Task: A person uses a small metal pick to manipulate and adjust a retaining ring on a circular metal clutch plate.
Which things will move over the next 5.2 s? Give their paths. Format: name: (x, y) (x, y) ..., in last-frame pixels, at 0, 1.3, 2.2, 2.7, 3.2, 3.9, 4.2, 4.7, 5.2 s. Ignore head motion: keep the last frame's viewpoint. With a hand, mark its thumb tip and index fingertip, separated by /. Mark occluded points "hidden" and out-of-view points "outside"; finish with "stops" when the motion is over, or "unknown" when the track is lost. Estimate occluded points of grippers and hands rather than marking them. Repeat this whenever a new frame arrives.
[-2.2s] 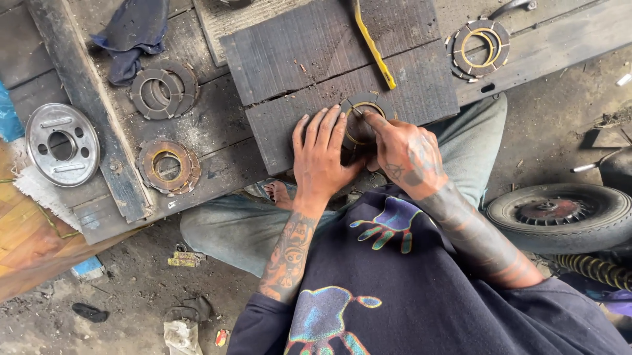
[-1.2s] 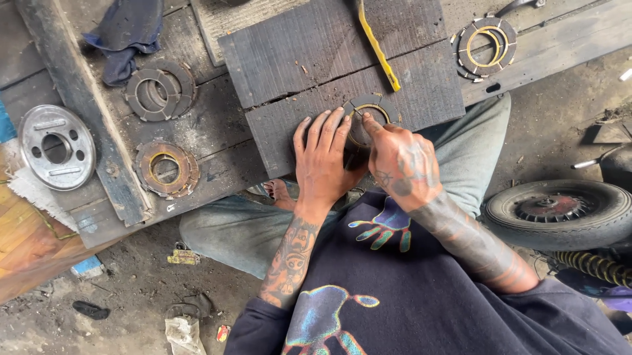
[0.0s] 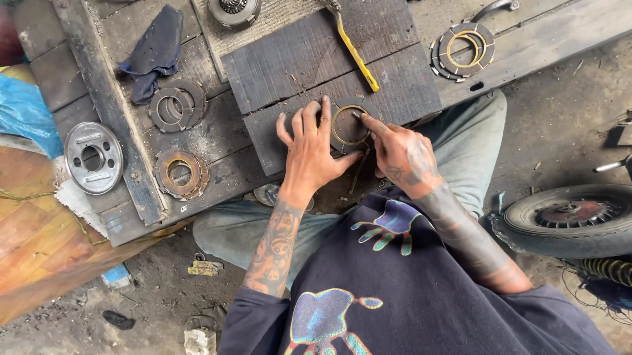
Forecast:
thin metal pick with black handle: (360, 116) (341, 111) (358, 110) (374, 108) (371, 129) (342, 110) (341, 108) (337, 107) (346, 98)
left hand: (360, 155)/(324, 98) (348, 153)/(331, 109) (350, 152)/(330, 91) (358, 158)/(333, 107) (358, 160)/(331, 107) (354, 153)/(331, 110) (352, 154)/(331, 111) (355, 152)/(331, 110) (349, 157)/(337, 107)
right hand: (377, 141)/(364, 118) (361, 134)/(346, 108) (362, 117)/(349, 96) (382, 119)/(368, 97) (378, 138)/(368, 116) (360, 135)/(348, 110) (359, 136)/(347, 108) (359, 131)/(341, 105) (361, 117)/(349, 94)

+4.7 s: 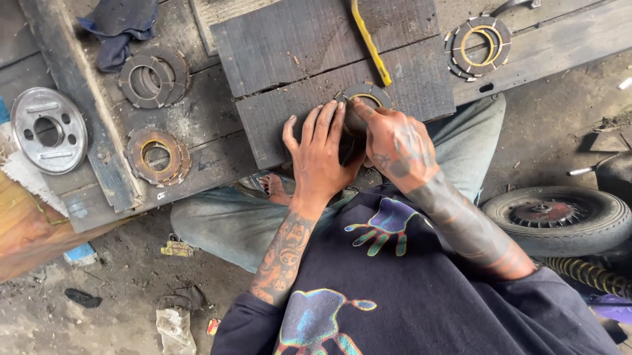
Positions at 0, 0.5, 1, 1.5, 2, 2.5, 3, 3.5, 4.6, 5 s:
dark clutch plate with brass inner rim: (364, 112) (356, 115) (363, 115) (367, 113) (366, 112) (362, 113) (366, 109) (363, 105) (354, 113) (330, 121)
thin metal pick with black handle: (349, 100) (370, 106) (396, 114) (382, 112) (360, 116) (406, 136) (379, 118) (340, 79) (417, 72) (426, 49)
left hand: (361, 149)/(341, 102) (354, 154)/(348, 99) (347, 133)/(338, 86) (345, 142)/(344, 103) (343, 143)/(342, 104) (350, 140)/(346, 94) (344, 139)/(334, 98) (345, 134)/(337, 91) (349, 149)/(346, 129) (332, 162)/(325, 131)
right hand: (370, 129)/(353, 98) (375, 114)/(365, 87) (375, 118)/(365, 92) (376, 130)/(363, 102) (368, 133)/(355, 96) (379, 117)/(370, 92) (375, 125)/(364, 97) (369, 124)/(359, 93) (413, 73)/(412, 56) (406, 35)/(414, 7)

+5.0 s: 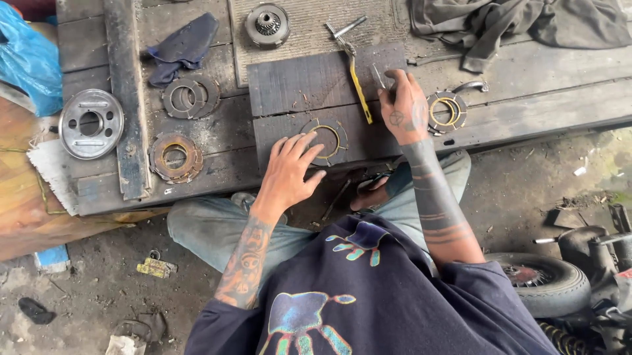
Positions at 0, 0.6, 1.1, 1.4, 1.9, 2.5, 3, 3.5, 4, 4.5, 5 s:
dark clutch plate with brass inner rim: (323, 142) (313, 145) (316, 140) (316, 139) (312, 147) (308, 151) (311, 151) (310, 150) (309, 150) (312, 150) (314, 152)
thin metal pick with black handle: (382, 85) (380, 97) (354, 77) stops
yellow-handled wire brush: (357, 83) (357, 83) (363, 72) (363, 143) (347, 143) (370, 100) (363, 116) (345, 132) (351, 122) (367, 102) (342, 128)
left hand: (320, 174)/(318, 148) (312, 173)/(310, 159) (333, 162)/(311, 116) (330, 164)/(314, 112) (329, 167)/(303, 129) (328, 170)/(295, 138) (333, 168)/(296, 139) (333, 167)/(298, 138) (333, 165)/(295, 137) (326, 171)/(292, 124) (321, 176)/(301, 129)
right hand: (384, 93)/(390, 76) (380, 99)/(384, 82) (376, 100)/(383, 95) (378, 161)/(371, 140) (341, 153)/(350, 139) (359, 105)/(374, 96) (355, 120)/(363, 111) (338, 142)/(342, 125) (338, 127)/(348, 111) (353, 111)/(372, 105) (331, 133)/(335, 114)

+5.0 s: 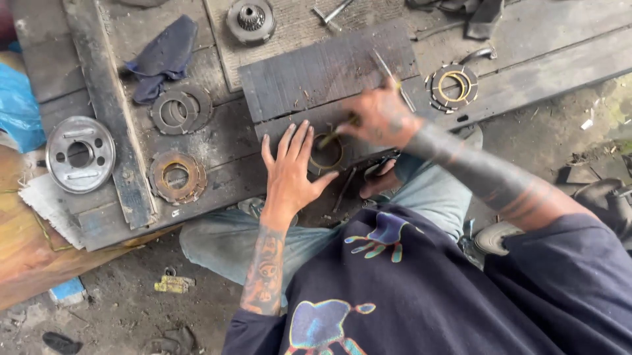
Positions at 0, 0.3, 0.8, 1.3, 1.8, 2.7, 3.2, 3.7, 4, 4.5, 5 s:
yellow-handled wire brush: (352, 121) (371, 102) (374, 84) (377, 98) (360, 122) (360, 113) (381, 83) (368, 138) (374, 109) (385, 101) (371, 125)
left hand: (337, 175)/(309, 128) (340, 173)/(307, 129) (341, 170)/(303, 135) (344, 167)/(302, 139) (345, 164)/(300, 136) (346, 163)/(299, 144) (346, 159)/(296, 147) (340, 177)/(317, 129) (347, 170)/(312, 132) (351, 165)/(312, 129) (352, 162)/(313, 130)
right hand: (340, 128)/(342, 107) (364, 101)/(376, 94) (363, 91)/(374, 79) (377, 93)/(385, 83) (350, 131)/(355, 109) (354, 117)/(360, 101) (370, 84)/(376, 77) (356, 138)/(368, 129) (369, 113)/(383, 106) (382, 101)/(396, 103) (361, 134)/(366, 117)

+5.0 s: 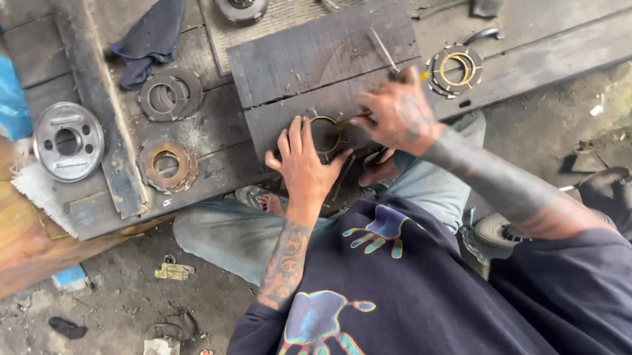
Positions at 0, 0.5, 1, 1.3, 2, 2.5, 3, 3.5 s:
yellow-handled wire brush: (367, 112) (360, 104) (369, 74) (391, 67) (349, 116) (381, 109) (373, 98) (372, 112)
left hand: (347, 152)/(306, 119) (351, 149)/(306, 120) (348, 149)/(303, 123) (351, 152)/(315, 117) (346, 150)/(324, 114) (337, 161)/(307, 113) (337, 165)/(310, 116) (350, 153)/(307, 126)
right hand: (357, 122)/(362, 104) (356, 111)/(366, 101) (362, 73)/(375, 72) (394, 70)/(403, 63) (349, 174)/(341, 113) (386, 114)/(379, 103) (365, 100)/(369, 93) (372, 109)/(378, 105)

